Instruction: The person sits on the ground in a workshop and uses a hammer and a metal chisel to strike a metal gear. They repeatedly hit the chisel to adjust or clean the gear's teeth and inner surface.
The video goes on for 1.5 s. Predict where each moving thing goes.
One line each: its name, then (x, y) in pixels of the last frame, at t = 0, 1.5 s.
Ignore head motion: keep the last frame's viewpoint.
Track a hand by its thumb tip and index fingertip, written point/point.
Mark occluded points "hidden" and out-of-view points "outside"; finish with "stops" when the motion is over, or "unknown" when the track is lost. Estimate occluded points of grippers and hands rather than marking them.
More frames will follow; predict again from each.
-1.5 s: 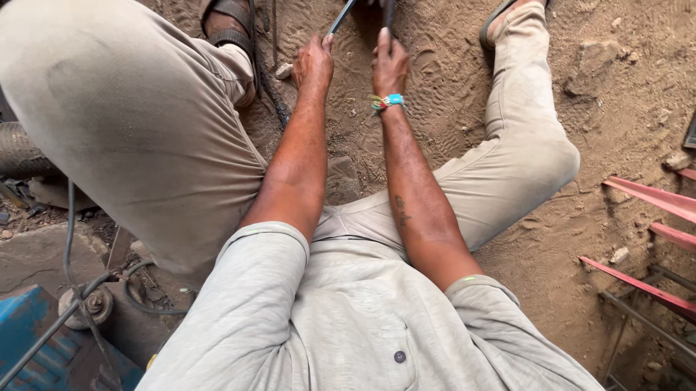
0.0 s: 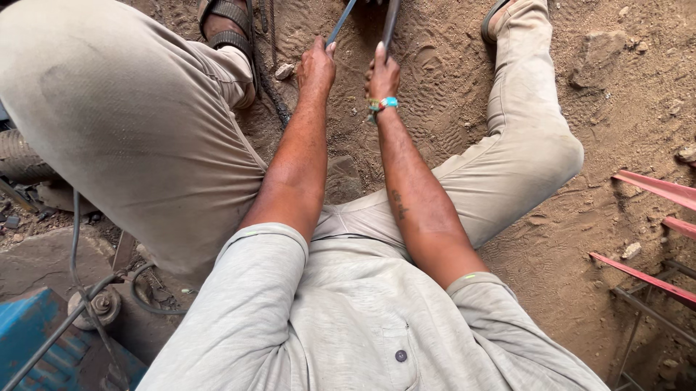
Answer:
hammer with dark handle: (391, 17) (410, 13)
left hand: (333, 38)/(330, 37) (321, 19)/(326, 47)
right hand: (382, 30)/(371, 58) (405, 8)/(388, 22)

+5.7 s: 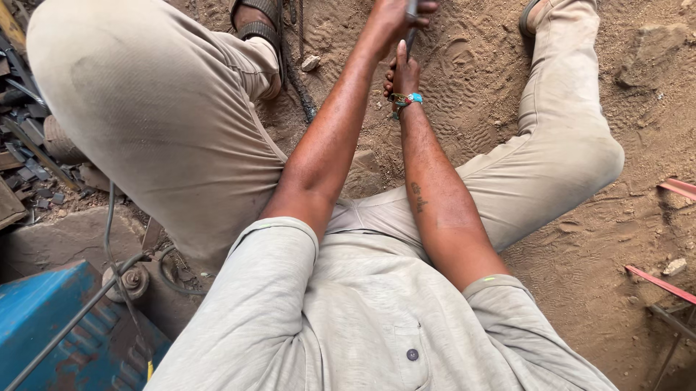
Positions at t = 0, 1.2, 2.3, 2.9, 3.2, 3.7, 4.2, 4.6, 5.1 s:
hammer with dark handle: (410, 33) (421, 22) (436, 20) (412, 24) (443, 13) (423, 17) (424, 21) (450, 19) (464, 15)
metal chisel: (412, 9) (379, 19) stops
left hand: outside (383, 22)/(380, 21) (382, 15)/(379, 24) (375, 18)/(377, 28) (375, 19)/(370, 22) (373, 16)/(375, 23) (371, 20)/(375, 29) (377, 15)/(380, 24) (378, 10)/(375, 20)
right hand: (405, 26)/(394, 57) (411, 25)/(400, 47) (430, 25)/(411, 55) (402, 25)/(400, 55) outside/(428, 8) (413, 16)/(419, 32) (415, 30)/(415, 52) (441, 7)/(438, 1) outside

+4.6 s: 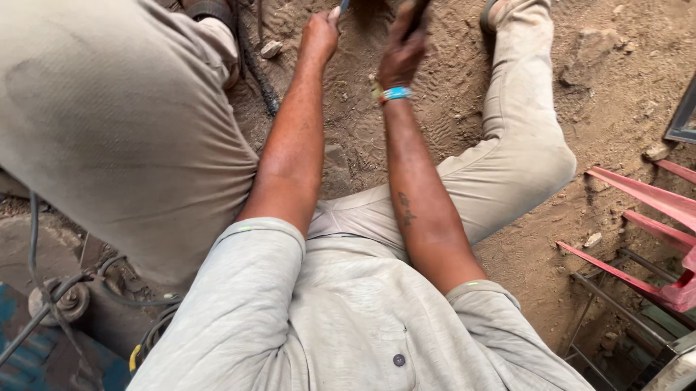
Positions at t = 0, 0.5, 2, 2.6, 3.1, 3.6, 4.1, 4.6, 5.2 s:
hammer with dark handle: (419, 11) (432, 8) outside outside outside outside outside outside outside
metal chisel: (344, 5) (344, 3) outside outside outside outside outside outside outside
left hand: outside/(344, 8) outside/(339, 4) outside/(330, 9) outside outside outside outside outside/(340, 5) outside
right hand: outside outside (392, 6)/(381, 34) outside/(373, 12) outside outside outside outside outside

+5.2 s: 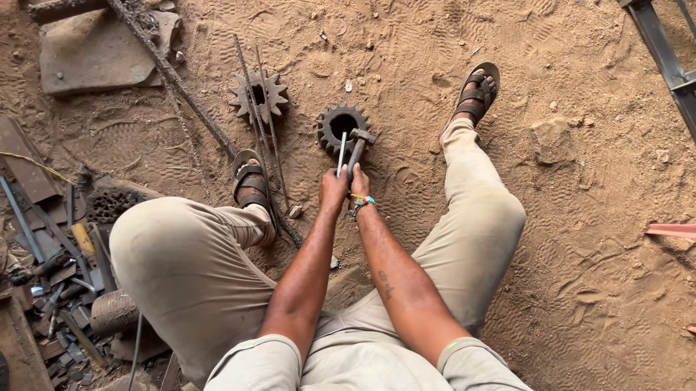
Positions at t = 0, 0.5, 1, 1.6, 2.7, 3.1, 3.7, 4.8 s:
hammer with dark handle: (357, 153) (356, 155) (357, 154) (357, 154) (357, 164) (362, 167) (369, 154) (360, 166)
metal chisel: (341, 154) (340, 158) (348, 158) (349, 156) (340, 158) (337, 163) (337, 168) (335, 171)
left hand: (346, 161)/(340, 169) (345, 165)/(342, 174) (353, 163)/(353, 173) (352, 164)/(353, 174) (343, 166)/(342, 178) (332, 182)/(331, 183) (331, 184)/(333, 188) (328, 188)/(331, 193)
right hand: (358, 151)/(342, 158) (353, 157)/(340, 166) (351, 158)/(346, 167) (347, 163)/(345, 169) (346, 171)/(345, 184) (358, 173)/(351, 185) (361, 158)/(363, 162) (355, 173)/(358, 196)

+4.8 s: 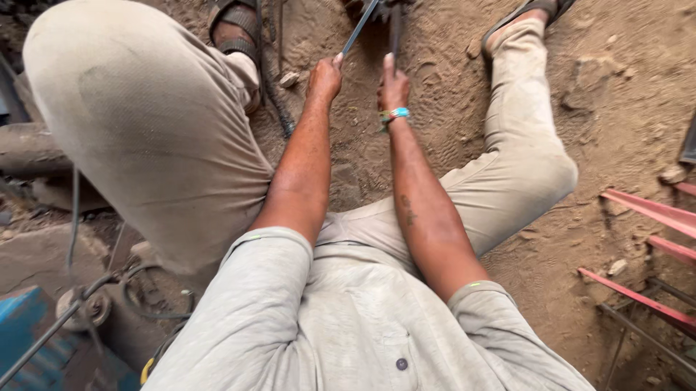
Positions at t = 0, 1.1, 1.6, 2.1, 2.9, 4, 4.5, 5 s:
hammer with dark handle: (395, 33) (388, 46) (386, 44) (387, 39) (440, 12) (423, 10) (398, 11) (404, 10)
metal chisel: (358, 29) (350, 27) (353, 24) (347, 25) stops
left hand: (343, 50)/(342, 58) (350, 23)/(343, 21) (355, 18)/(348, 20) (346, 12)/(342, 18) (339, 22)/(339, 23) (343, 29)/(343, 34) (339, 24)/(337, 26) (342, 19)/(340, 21)
right hand: (387, 41)/(378, 74) (383, 56)/(369, 86) (381, 54)/(369, 85) (383, 51)/(370, 82) (449, 11)/(421, 28) (412, 4)/(417, 4) outside/(393, 34) outside/(396, 35)

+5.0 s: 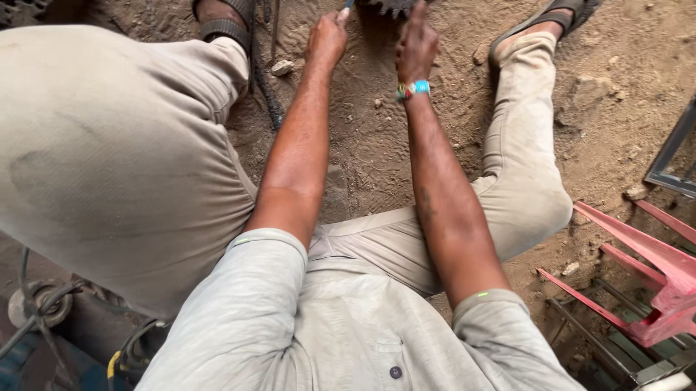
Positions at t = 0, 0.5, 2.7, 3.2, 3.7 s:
hammer with dark handle: (420, 5) (424, 12) (405, 28) (401, 33) (397, 40)
left hand: (349, 2)/(345, 2) (348, 2)/(346, 5) outside/(384, 9) unknown
right hand: outside/(406, 31) (431, 10)/(405, 36) (409, 32)/(386, 69) (404, 35)/(386, 73) (402, 37)/(382, 73)

